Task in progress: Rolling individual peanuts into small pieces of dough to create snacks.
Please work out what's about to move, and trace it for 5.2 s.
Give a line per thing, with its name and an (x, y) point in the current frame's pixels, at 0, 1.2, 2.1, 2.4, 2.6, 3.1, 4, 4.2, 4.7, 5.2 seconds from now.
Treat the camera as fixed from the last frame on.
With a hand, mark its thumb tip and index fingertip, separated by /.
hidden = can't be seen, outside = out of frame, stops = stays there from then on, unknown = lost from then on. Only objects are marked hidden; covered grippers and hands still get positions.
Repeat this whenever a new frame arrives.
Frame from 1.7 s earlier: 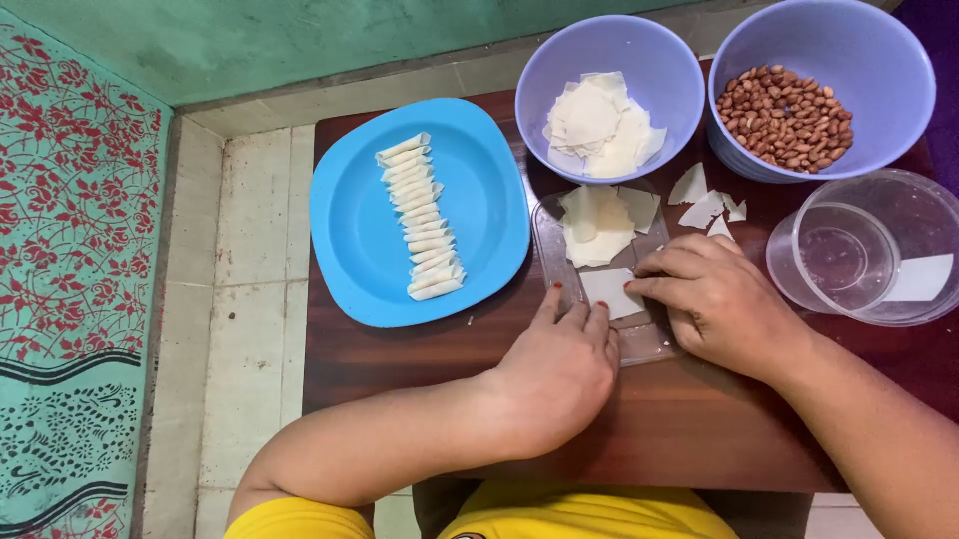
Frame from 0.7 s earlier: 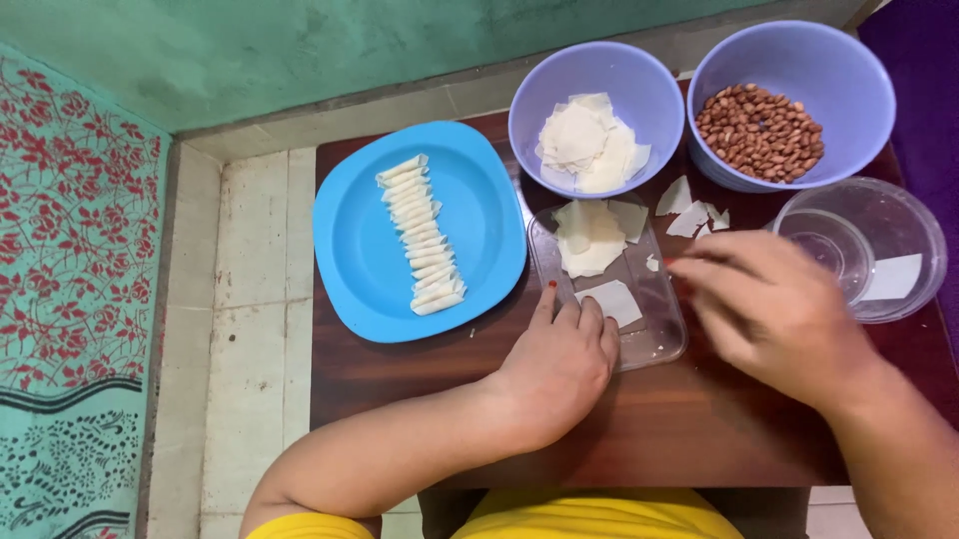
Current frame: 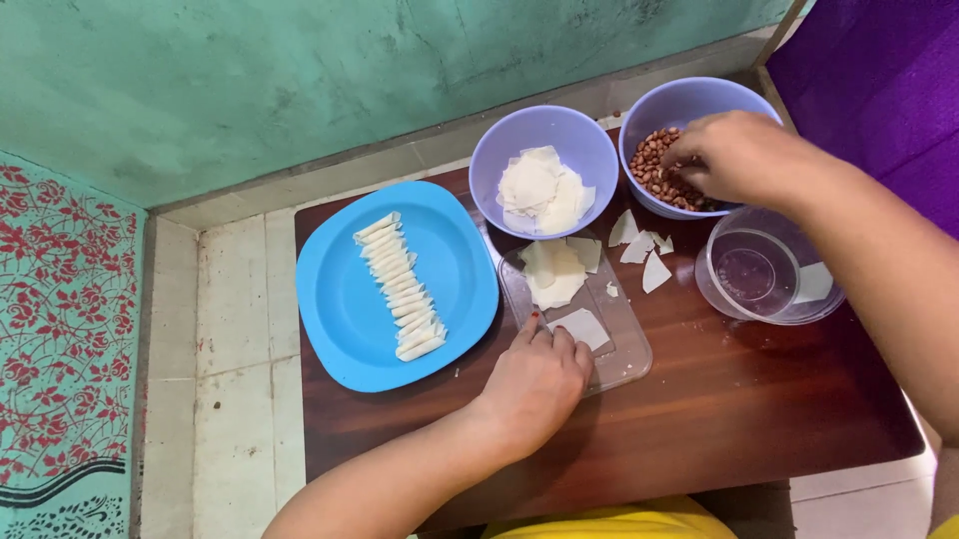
left hand: (556, 365)/(566, 357) (557, 363)/(569, 355) (582, 355)/(567, 342) (572, 356)/(574, 358) (568, 357)/(572, 355) (575, 352)/(577, 351) (579, 357)/(580, 350) (579, 356)/(581, 349) (579, 348)/(582, 340) (583, 349)/(583, 340)
right hand: (689, 177)/(666, 166) (683, 162)/(675, 155) (598, 351)/(574, 317) (596, 358)/(581, 330) (602, 351)/(584, 332) (598, 354)/(587, 335) (599, 346)/(577, 329) (598, 346)/(573, 324) (601, 347)/(575, 321) (600, 345)/(570, 310)

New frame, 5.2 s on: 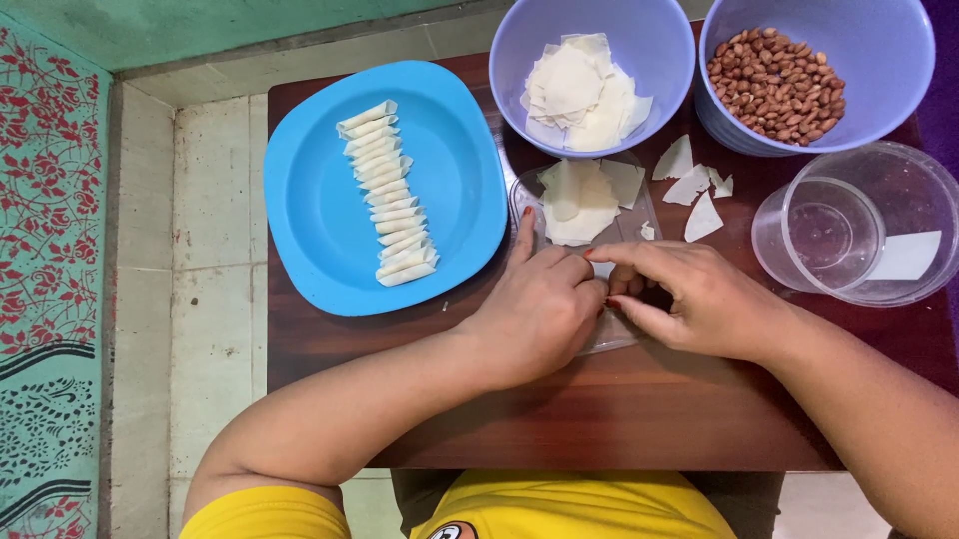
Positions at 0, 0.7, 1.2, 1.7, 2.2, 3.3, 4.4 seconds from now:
right hand: (617, 300)/(589, 253) (616, 298)/(587, 256) (619, 299)/(585, 251) (624, 298)/(588, 254) (648, 277)/(591, 242) (646, 271)/(597, 233) (659, 289)/(596, 244)

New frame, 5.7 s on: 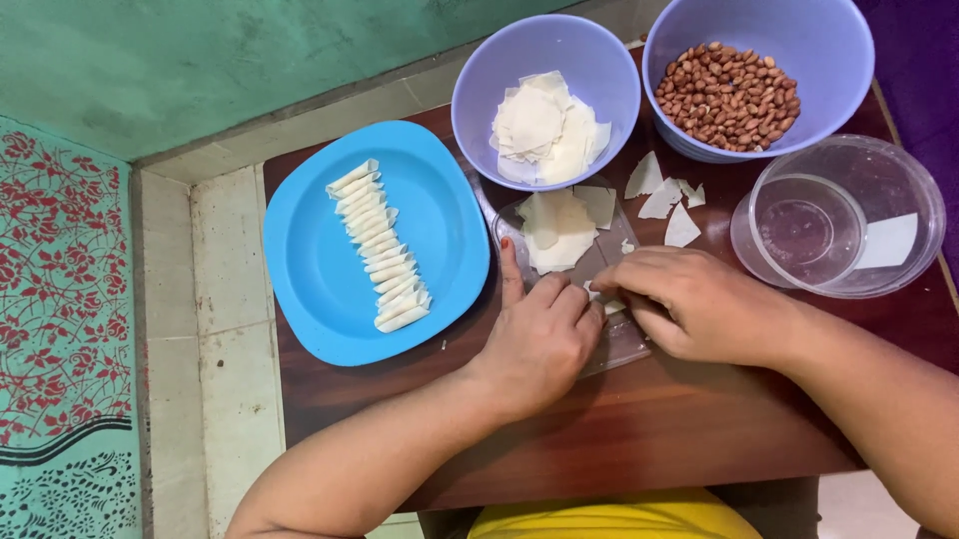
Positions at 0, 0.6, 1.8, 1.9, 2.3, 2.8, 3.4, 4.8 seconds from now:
small white dough wrapper: (602, 298) (595, 292) (595, 294) (595, 294) (600, 298) (597, 295) (603, 295) (622, 305)
right hand: (628, 297)/(600, 292) (614, 314)/(608, 300) (612, 318)/(619, 306) (612, 315)/(617, 305) (613, 315)/(615, 299) (611, 312)/(618, 297) (613, 307)/(616, 298) (612, 339)/(598, 256)

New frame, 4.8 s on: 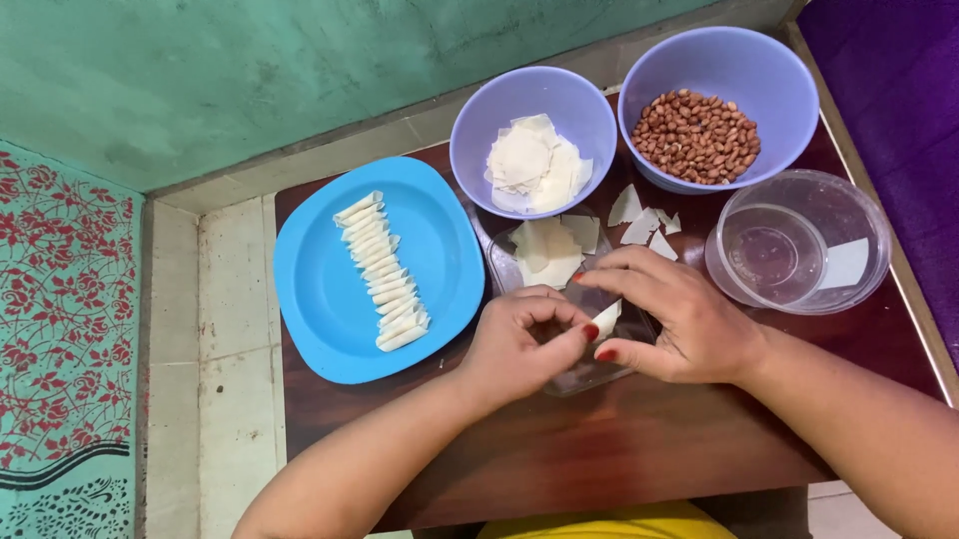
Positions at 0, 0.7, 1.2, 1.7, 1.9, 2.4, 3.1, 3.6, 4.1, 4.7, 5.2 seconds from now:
small white dough wrapper: (604, 322) (607, 320) (606, 323) (598, 310) (597, 312) (604, 312) (599, 302) (514, 260) hidden hidden hidden
left hand: (590, 333)/(589, 333) (588, 339)/(592, 341) (591, 335)/(595, 337) (609, 343)/(595, 289) (600, 329)/(601, 300) (584, 328)/(596, 316) (582, 317)/(582, 306) (491, 272)/(502, 261) (384, 293)/(387, 293) (396, 317)/(402, 319) (402, 322)/(403, 322)
right hand: (594, 353)/(580, 277) (589, 341)/(581, 313) (592, 338)/(591, 327) (593, 315)/(596, 311) (586, 320)/(591, 315) (586, 335)/(585, 317) (590, 318)/(583, 298) (603, 310)/(597, 281) (598, 317)/(587, 293) (593, 323)/(586, 304) (594, 325)/(586, 311)

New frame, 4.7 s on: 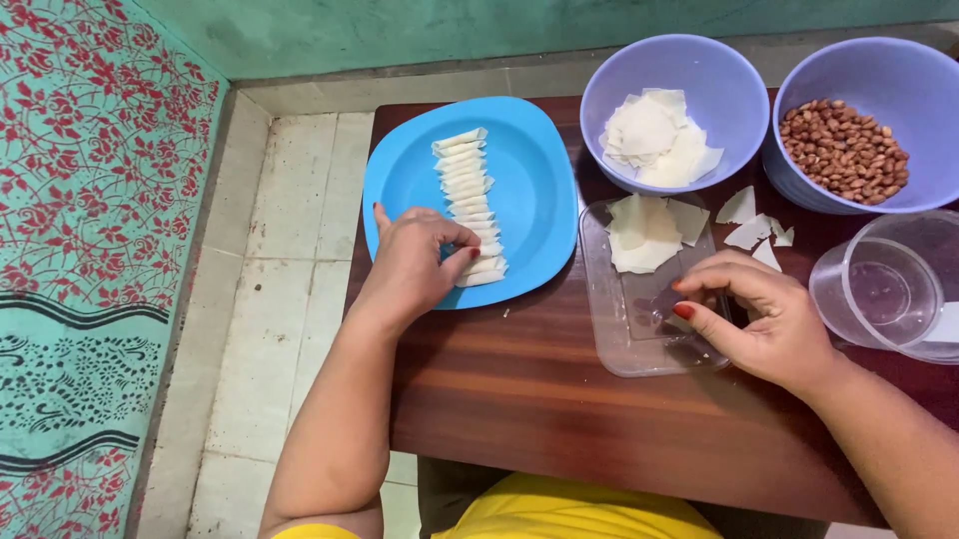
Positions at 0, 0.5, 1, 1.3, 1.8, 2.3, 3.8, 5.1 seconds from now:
small white dough wrapper: hidden hidden hidden hidden hidden (637, 248) (655, 308) (659, 319)
left hand: (475, 254)/(479, 257) (479, 260)/(479, 261) (474, 251)/(476, 260) (476, 255)/(477, 260) (473, 254)/(477, 255) (484, 236)/(486, 232) (634, 309)/(650, 257) (653, 318)/(658, 256)
right hand: (680, 309)/(678, 289) (680, 312)/(675, 296) (694, 288)/(689, 280) (693, 288)/(688, 279) (697, 281)/(690, 274) (686, 305)/(647, 275) (675, 307)/(670, 297) (676, 332)/(670, 279)

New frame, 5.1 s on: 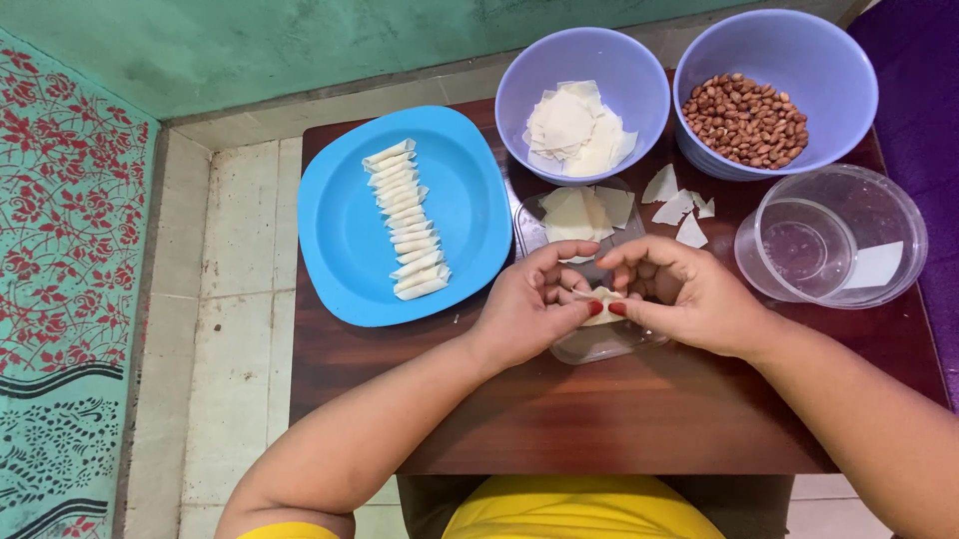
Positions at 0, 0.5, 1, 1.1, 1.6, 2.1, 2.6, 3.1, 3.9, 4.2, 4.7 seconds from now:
left hand: (595, 305)/(592, 245) (595, 306)/(598, 246) (591, 306)/(600, 248) (588, 304)/(598, 245) (592, 307)/(596, 244) (595, 309)/(595, 243) (580, 294)/(589, 265) (599, 309)/(597, 301) (596, 302)/(583, 293) (584, 299)/(573, 294) (571, 297)/(575, 289)
right hand: (616, 316)/(603, 266) (617, 307)/(606, 260) (606, 311)/(599, 281) (605, 311)/(598, 285) (609, 317)/(598, 278) (619, 304)/(605, 258) (617, 287)/(597, 270) (645, 284)/(624, 291) (648, 284)/(633, 290) (656, 285)/(627, 293) (648, 289)/(622, 284)

